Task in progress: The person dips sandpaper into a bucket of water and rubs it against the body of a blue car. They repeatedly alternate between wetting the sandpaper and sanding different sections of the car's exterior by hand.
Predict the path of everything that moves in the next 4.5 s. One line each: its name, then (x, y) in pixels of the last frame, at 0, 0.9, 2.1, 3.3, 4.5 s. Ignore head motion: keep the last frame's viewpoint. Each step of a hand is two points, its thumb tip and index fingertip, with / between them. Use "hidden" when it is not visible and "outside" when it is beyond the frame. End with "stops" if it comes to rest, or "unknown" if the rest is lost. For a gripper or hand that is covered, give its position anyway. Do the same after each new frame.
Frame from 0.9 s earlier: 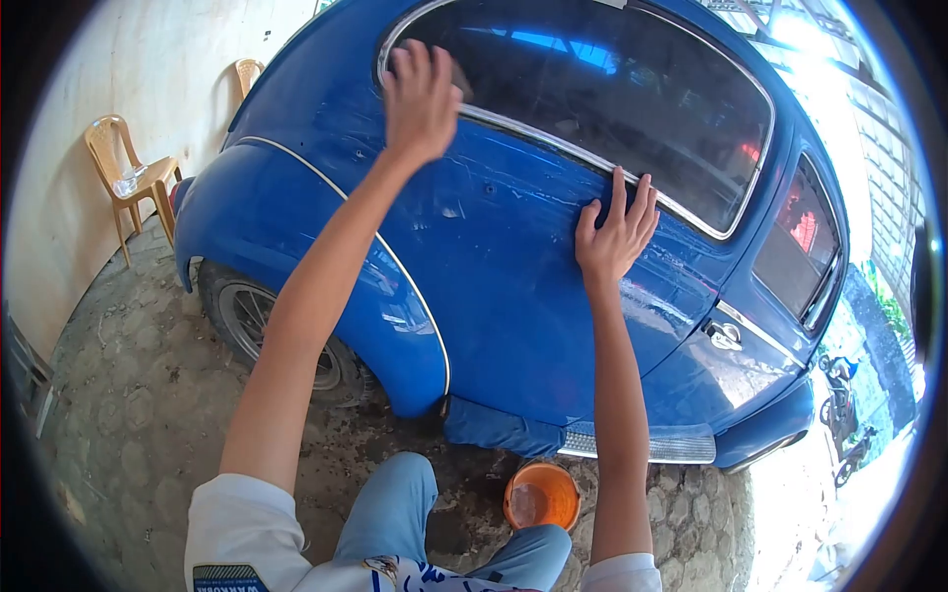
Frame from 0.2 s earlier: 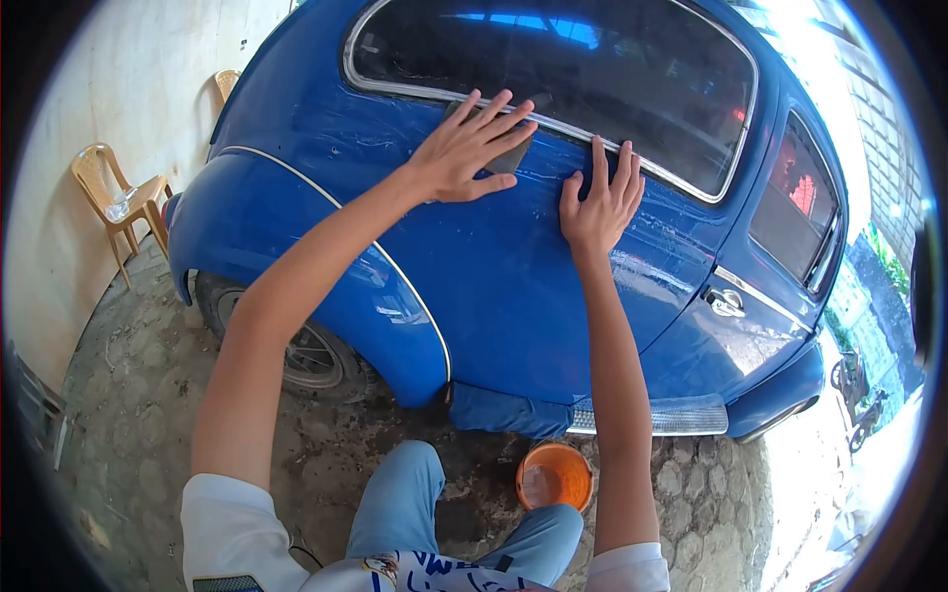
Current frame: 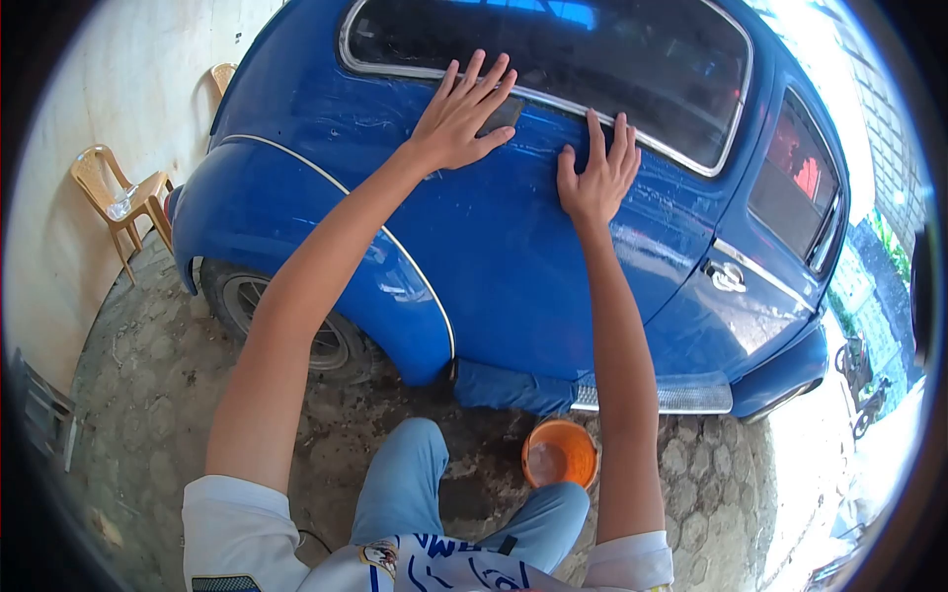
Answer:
dark gray sandpaper piece: (498, 114) (561, 435) (544, 91) (519, 161) (630, 238)
left hand: (514, 133)/(518, 75) (570, 444)/(569, 425) (567, 106)/(562, 91) (538, 156)/(537, 148) (622, 189)/(633, 161)
right hand: (572, 147)/(592, 111) (567, 452)/(561, 449) (652, 113)/(632, 125) (637, 231)/(661, 203) (649, 218)/(673, 192)

